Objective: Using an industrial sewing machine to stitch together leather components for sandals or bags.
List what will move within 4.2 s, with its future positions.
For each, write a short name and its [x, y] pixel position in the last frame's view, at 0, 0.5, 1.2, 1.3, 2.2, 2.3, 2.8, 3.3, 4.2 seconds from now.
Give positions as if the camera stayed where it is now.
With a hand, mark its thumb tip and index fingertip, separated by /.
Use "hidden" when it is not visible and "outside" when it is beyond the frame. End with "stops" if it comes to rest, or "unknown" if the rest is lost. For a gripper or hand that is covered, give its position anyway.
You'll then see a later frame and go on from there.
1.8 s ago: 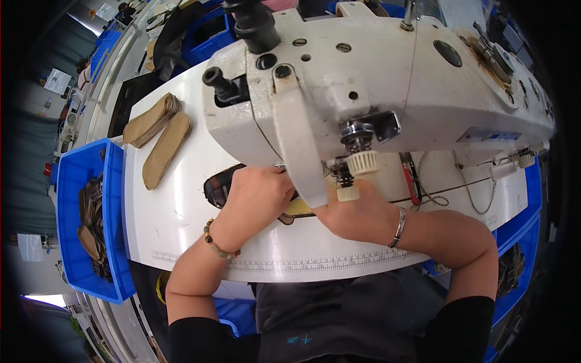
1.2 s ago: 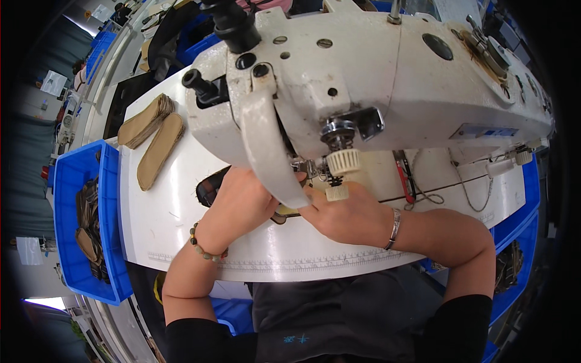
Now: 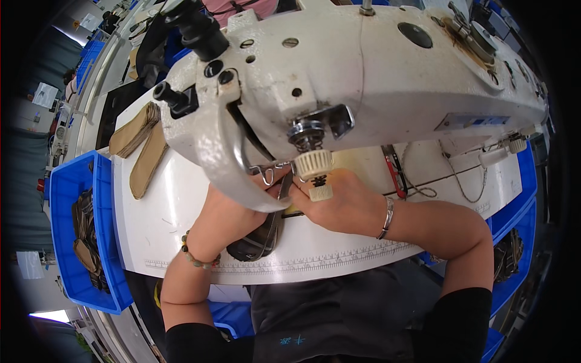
plaid pouch with tan base panel: [266, 225] [270, 223] [272, 218] [273, 218] [272, 230] [271, 226] [271, 226] [282, 234] [289, 215]
left hand: [274, 189]/[279, 176] [259, 202]/[273, 194] [238, 193]/[247, 190] [243, 193]/[253, 187] [281, 195]/[289, 184] [272, 185]/[277, 175] [270, 186]/[273, 178] [279, 192]/[289, 181] [283, 205]/[285, 199]
right hand: [312, 203]/[301, 191] [308, 194]/[303, 190] [309, 252]/[306, 247] [308, 249]/[304, 244] [310, 226]/[313, 222] [308, 227]/[311, 223] [299, 215]/[293, 204] [306, 220]/[312, 217] [314, 237]/[311, 220]

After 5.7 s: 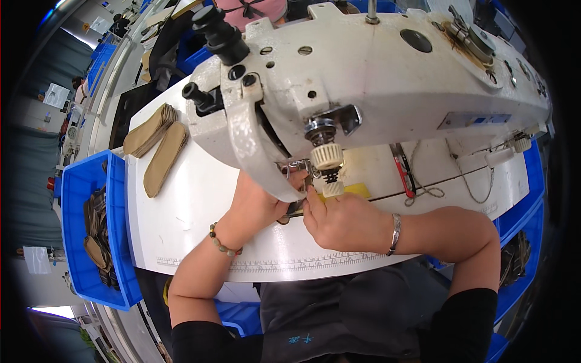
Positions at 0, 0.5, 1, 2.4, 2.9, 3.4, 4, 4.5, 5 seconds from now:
plaid pouch with tan base panel: [296, 201] [294, 192] [285, 178] hidden hidden hidden [293, 177] [257, 170] [224, 163]
left hand: [292, 188]/[297, 182] [291, 206]/[291, 183] [285, 213]/[295, 197] [292, 187]/[297, 177] [284, 189]/[300, 176] [294, 187]/[299, 178] [288, 198]/[285, 177] [279, 191]/[287, 176] [284, 194]/[298, 179]
right hand: [324, 221]/[319, 205] [319, 223]/[323, 213] [319, 221]/[311, 204] [317, 208]/[320, 205] [316, 213]/[322, 211] [318, 206]/[319, 203] [326, 206]/[316, 196] [325, 188]/[334, 186] [326, 205]/[332, 202]

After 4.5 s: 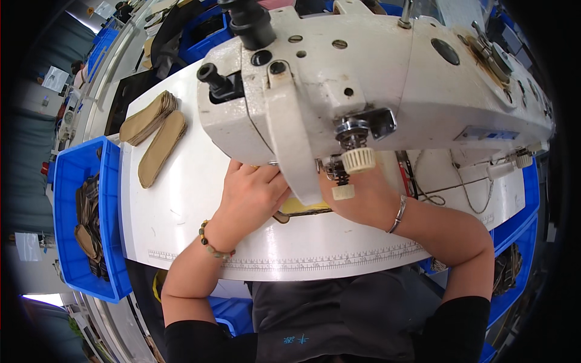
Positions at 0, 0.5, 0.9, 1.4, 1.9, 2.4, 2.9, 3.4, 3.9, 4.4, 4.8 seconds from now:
plaid pouch with tan base panel: [258, 165] [224, 156] [232, 162] [228, 166] [226, 170] [225, 165] [232, 167] [298, 247] [515, 280] hidden hidden
left hand: [279, 188]/[289, 173] [284, 191]/[300, 177] [284, 193]/[299, 178] [291, 186]/[296, 177] [286, 193]/[294, 180] [288, 177]/[289, 169] [289, 173]/[291, 162] [343, 271]/[350, 271] outside outside [101, 224]/[85, 220]
right hand: [326, 188]/[335, 186] [326, 205]/[332, 203] [336, 196]/[317, 175] [327, 197]/[315, 184] [329, 205]/[311, 184] [331, 202]/[312, 183] [325, 200]/[326, 199] [338, 253]/[328, 228] [510, 303]/[521, 299] [349, 246]/[353, 222] [301, 250]/[302, 202]

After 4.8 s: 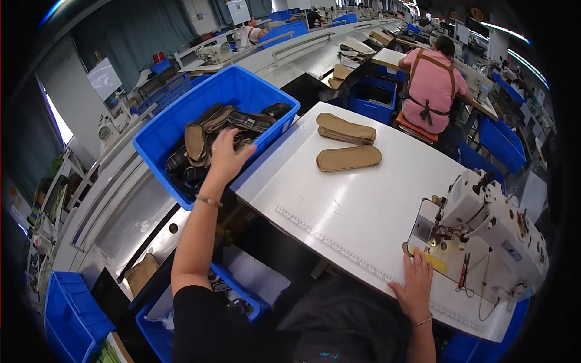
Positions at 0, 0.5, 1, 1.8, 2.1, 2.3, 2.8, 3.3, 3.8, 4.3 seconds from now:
bunch of plaid pouch shells: [227, 120] [227, 120] [236, 116] [234, 123] [223, 117] [211, 111] [223, 109] [285, 162] [292, 160] [310, 156]
left hand: [252, 148]/[236, 129] [233, 128]/[202, 136] [240, 145]/[233, 132] [222, 147]/[223, 137] [205, 135]/[204, 123] [196, 132]/[193, 124] [208, 124]/[208, 117] [270, 176]/[263, 166] [281, 167]/[288, 158] [241, 144]/[227, 141]

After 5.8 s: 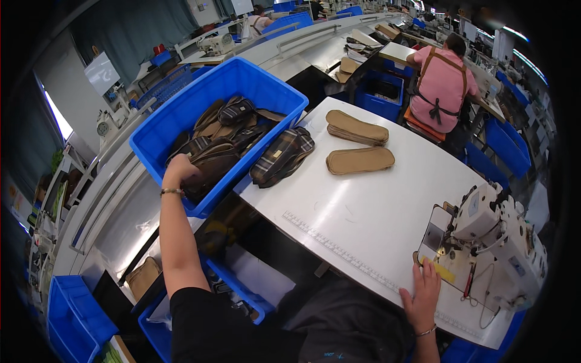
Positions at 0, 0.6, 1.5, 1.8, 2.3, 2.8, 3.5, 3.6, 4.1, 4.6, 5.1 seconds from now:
bunch of plaid pouch shells: [209, 163] [291, 150] [291, 162] [291, 162] [291, 162] [291, 162] [291, 162] [291, 162] hidden hidden hidden
bunch of plaid pouch shells: hidden [220, 125] [220, 125] [228, 124] [223, 96] [289, 131] [297, 139] stops
plaid zippered pouch shell: hidden hidden hidden hidden hidden [212, 190] [212, 190] [212, 190] [215, 176] [217, 177] [321, 280]
left hand: [199, 180]/[189, 171] [299, 178]/[302, 166] [228, 128]/[196, 116] [228, 138]/[206, 127] [211, 114]/[206, 104] [272, 145]/[273, 140] [251, 168]/[242, 139] [249, 167]/[239, 142] [214, 134]/[200, 145] [208, 128]/[199, 136] [294, 239]/[291, 240]
right hand: [402, 291]/[418, 266] [401, 291]/[417, 267] [402, 296]/[420, 275] [405, 295]/[421, 269] [401, 295]/[417, 271] [400, 290]/[417, 267] [398, 291]/[416, 266] [398, 291]/[416, 266] [399, 291]/[416, 266] [398, 290]/[415, 265] [384, 301]/[402, 272]

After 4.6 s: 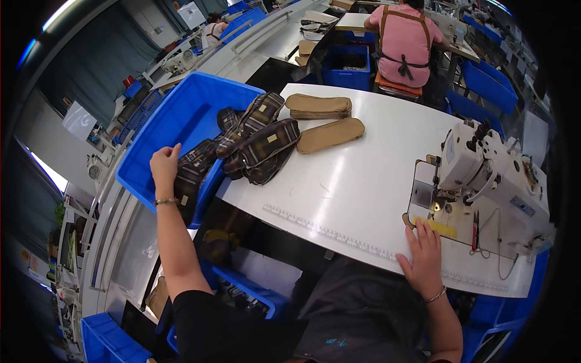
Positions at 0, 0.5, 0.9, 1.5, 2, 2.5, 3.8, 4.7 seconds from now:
plaid zippered pouch shell: [186, 189] [268, 262] [369, 273] [416, 259] [414, 261] [408, 262] [405, 254] [420, 245]
tan oval panel: [330, 135] [330, 135] [330, 135] [330, 135] [332, 132] [334, 139] [396, 215] [392, 215]
left hand: [180, 146]/[174, 155] [271, 229]/[269, 230] [399, 228]/[394, 225] [317, 129]/[313, 125] [318, 131]/[311, 128] [328, 140]/[325, 135] [390, 203]/[389, 196] [437, 294]/[443, 267]
right hand: [400, 257]/[411, 228] [386, 271]/[397, 238] [376, 284]/[377, 277] [397, 272]/[395, 264] [395, 275]/[394, 264] [397, 274]/[397, 266] [401, 269]/[392, 261] [390, 266]/[389, 248]

